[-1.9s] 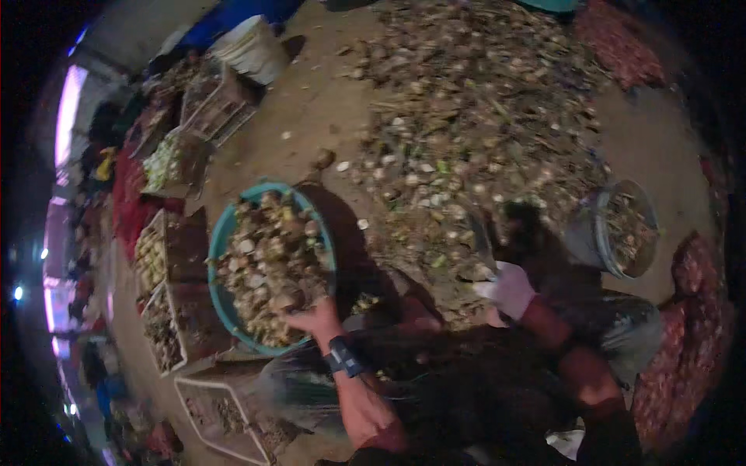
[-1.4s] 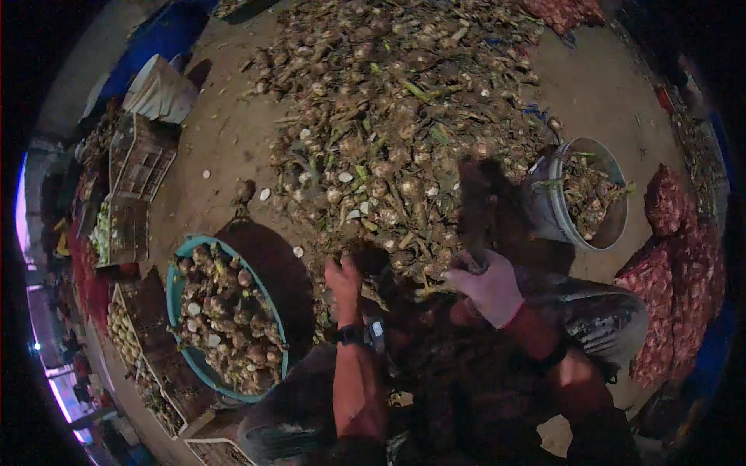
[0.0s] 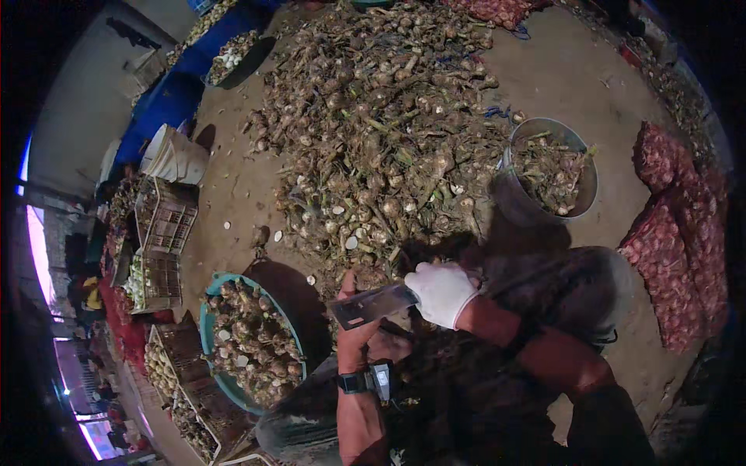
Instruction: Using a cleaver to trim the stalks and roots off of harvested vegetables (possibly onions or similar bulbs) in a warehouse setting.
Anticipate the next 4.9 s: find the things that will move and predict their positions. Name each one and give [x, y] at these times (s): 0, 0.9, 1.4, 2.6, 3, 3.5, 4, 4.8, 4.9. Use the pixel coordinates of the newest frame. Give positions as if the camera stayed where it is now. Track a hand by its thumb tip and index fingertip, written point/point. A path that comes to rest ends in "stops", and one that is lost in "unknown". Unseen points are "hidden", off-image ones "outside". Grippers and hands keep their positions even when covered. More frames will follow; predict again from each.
steel cleaver: [375, 304] [369, 315] [403, 239] [394, 251] [398, 236] [421, 248] [378, 283] [382, 297] [384, 296]
muddy bulb with stalk: [371, 281] [368, 290] [356, 294] [261, 355] hidden hidden hidden hidden hidden
muddy bulb with stalk: hidden hidden hidden hidden hidden [355, 281] [368, 269] [370, 282] [370, 281]
left hand: [387, 302]/[353, 271] [393, 314]/[361, 278] [376, 312]/[344, 281] [244, 363]/[248, 343] [346, 294]/[340, 294] [364, 283]/[353, 286] [384, 287]/[359, 261] [388, 300]/[366, 275] [388, 303]/[368, 277]
right hand: [421, 297]/[419, 288] [416, 302]/[413, 292] [433, 265]/[438, 257] [403, 296]/[409, 284] [408, 281]/[415, 272] [412, 281]/[418, 270] [415, 290]/[419, 281] [424, 284]/[421, 277] [425, 282]/[422, 274]

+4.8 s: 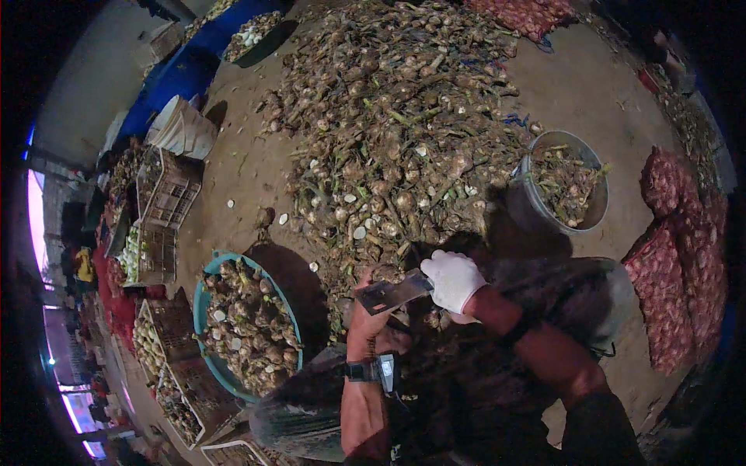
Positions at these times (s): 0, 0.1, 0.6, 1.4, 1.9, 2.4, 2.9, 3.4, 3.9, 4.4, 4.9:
steel cleaver: [394, 292] [395, 291] [398, 258] [409, 257] [429, 214] [440, 213] [430, 233] [434, 227] [381, 306] [385, 312] [425, 249]
muddy bulb with stalk: [384, 276] [385, 275] [360, 290] [271, 322] hidden hidden hidden hidden hidden hidden hidden
muddy bulb with stalk: hidden hidden hidden hidden hidden [390, 261] [385, 270] [403, 281] [378, 284] [383, 288] [385, 297]
left hand: [401, 296]/[380, 268] [401, 299]/[382, 270] [375, 299]/[355, 276] [264, 326]/[269, 310] [356, 283]/[355, 279] [399, 265]/[388, 258] [400, 274]/[380, 260] [426, 296]/[395, 263] [398, 299]/[370, 273] [397, 309]/[366, 278] [403, 314]/[377, 279]
right hand: [437, 283]/[434, 276] [439, 281]/[436, 273] [422, 291]/[428, 280] [422, 300]/[429, 290] [424, 259]/[431, 254] [431, 253]/[439, 247] [421, 271]/[431, 265] [414, 279]/[419, 279] [431, 303]/[427, 290] [433, 303]/[427, 295] [455, 267]/[455, 262]

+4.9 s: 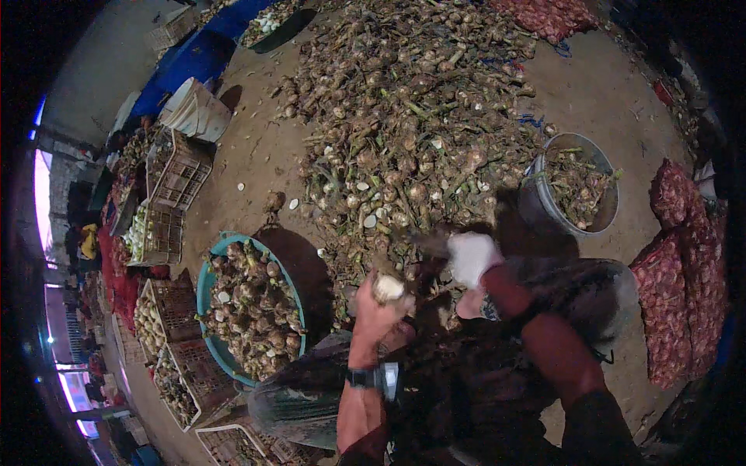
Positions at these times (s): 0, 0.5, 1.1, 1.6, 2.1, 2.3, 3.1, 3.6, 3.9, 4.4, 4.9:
steel cleaver: [429, 242] [411, 238] [428, 240] [416, 214] [404, 295] [399, 344] [391, 314] [407, 270] [381, 283] [384, 291] [423, 238]
muddy bulb with stalk: [388, 288] [351, 272] [355, 288] [360, 285] [249, 316] hidden hidden hidden hidden hidden hidden
muddy bulb with stalk: hidden hidden hidden hidden hidden hidden [379, 251] [369, 244] [369, 264] [381, 270] [368, 287]
left hand: [406, 305]/[381, 270] [371, 275]/[350, 255] [341, 281]/[352, 264] [350, 274]/[359, 268] [239, 322]/[246, 305] [268, 299]/[276, 291] [388, 257]/[371, 250] [376, 256]/[360, 234] [389, 278]/[363, 248] [399, 290]/[371, 258] [386, 302]/[359, 271]
right hand: [458, 262]/[458, 257] [420, 290]/[421, 279] [429, 289]/[433, 280] [406, 282]/[404, 264] [429, 329]/[428, 312] [447, 351]/[445, 341] [429, 337]/[432, 323] [422, 293]/[432, 278] [423, 289]/[429, 278] [430, 291]/[430, 283] [447, 264]/[455, 257]

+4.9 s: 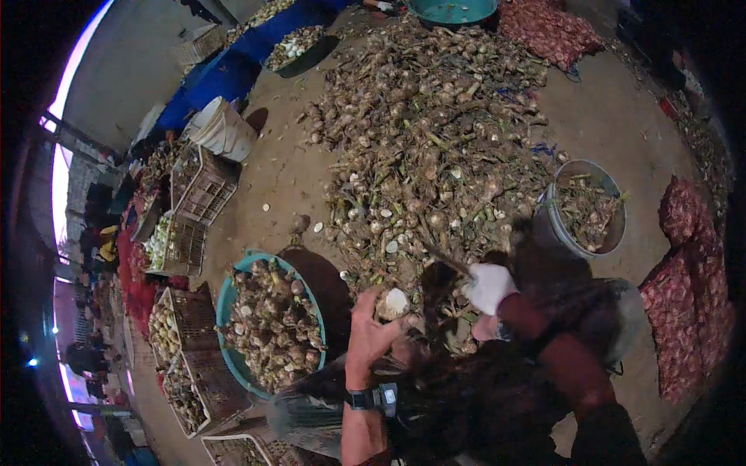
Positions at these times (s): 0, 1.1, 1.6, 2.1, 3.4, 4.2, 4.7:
steel cleaver: [445, 260] [448, 273] [453, 241] [471, 235] [411, 313] [421, 273] [420, 276]
muddy bulb with stalk: [393, 304] [345, 303] hidden hidden hidden hidden hidden
muddy bulb with stalk: hidden hidden hidden [428, 298] [411, 290] [395, 298] [371, 299]
left hand: [409, 317]/[384, 289] [316, 308]/[331, 296] [339, 315]/[338, 310] [435, 300]/[428, 296] [423, 314]/[395, 280] [415, 312]/[385, 279] [387, 296]/[372, 280]
right hand: [467, 285]/[474, 279] [448, 316]/[456, 305] [438, 297]/[443, 287] [465, 271]/[472, 264] [457, 308]/[455, 302] [448, 296]/[457, 288] [429, 311]/[434, 299]

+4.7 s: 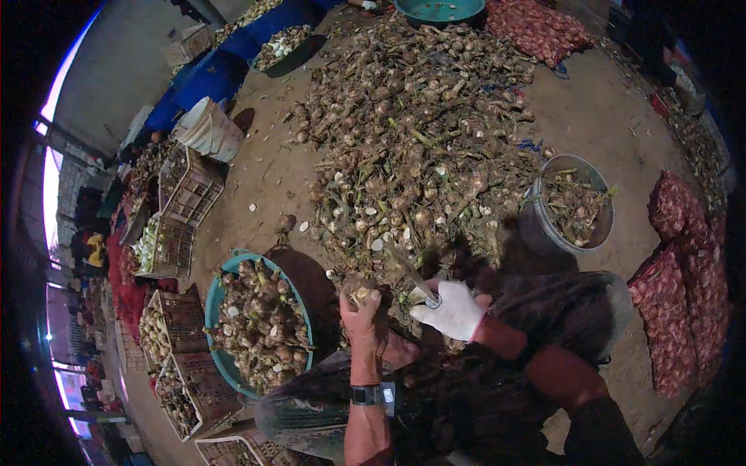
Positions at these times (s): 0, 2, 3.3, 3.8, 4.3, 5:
steel cleaver: [410, 271] [497, 206] [398, 316] [410, 298] [417, 268] [421, 290]
muddy bulb with stalk: hidden [416, 264] [397, 292] [392, 300] [362, 294] [378, 319]
left hand: [377, 291]/[362, 276] [429, 293]/[429, 288] [414, 308]/[387, 278] [412, 319]/[385, 289] [384, 300]/[354, 276] [372, 321]/[373, 310]
right hand: [420, 307]/[425, 295] [475, 254]/[482, 252] [443, 314]/[442, 303] [445, 297]/[445, 288] [424, 301]/[435, 291] [433, 313]/[442, 303]

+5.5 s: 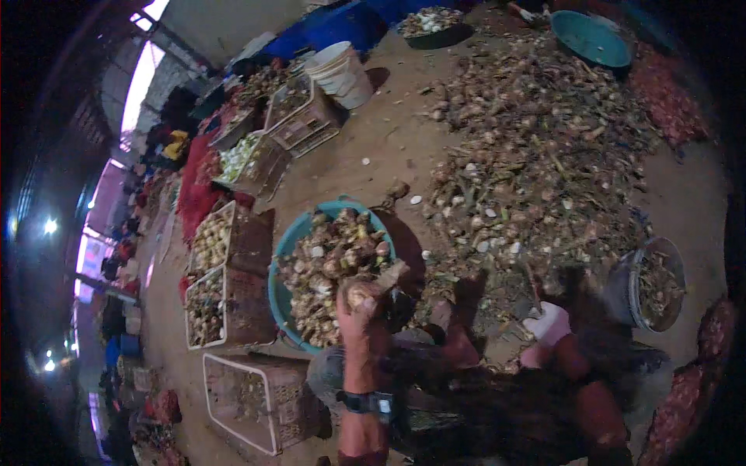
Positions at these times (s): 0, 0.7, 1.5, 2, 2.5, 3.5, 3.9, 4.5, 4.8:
left hand: [368, 296]/[354, 278] [369, 276]/[345, 249] [312, 251]/[302, 242] [341, 269]/[326, 248] [338, 264]/[330, 251] [301, 243]/[296, 240] [372, 220]/[367, 204] [441, 199]/[434, 184] [318, 291]/[307, 282]
right hand: [525, 324]/[531, 318] [523, 332]/[533, 320] [518, 342]/[530, 334] [518, 329]/[529, 321] [520, 327]/[530, 317] [515, 315]/[527, 308] [496, 321]/[506, 317] [509, 339]/[519, 334] [519, 338]/[529, 336]

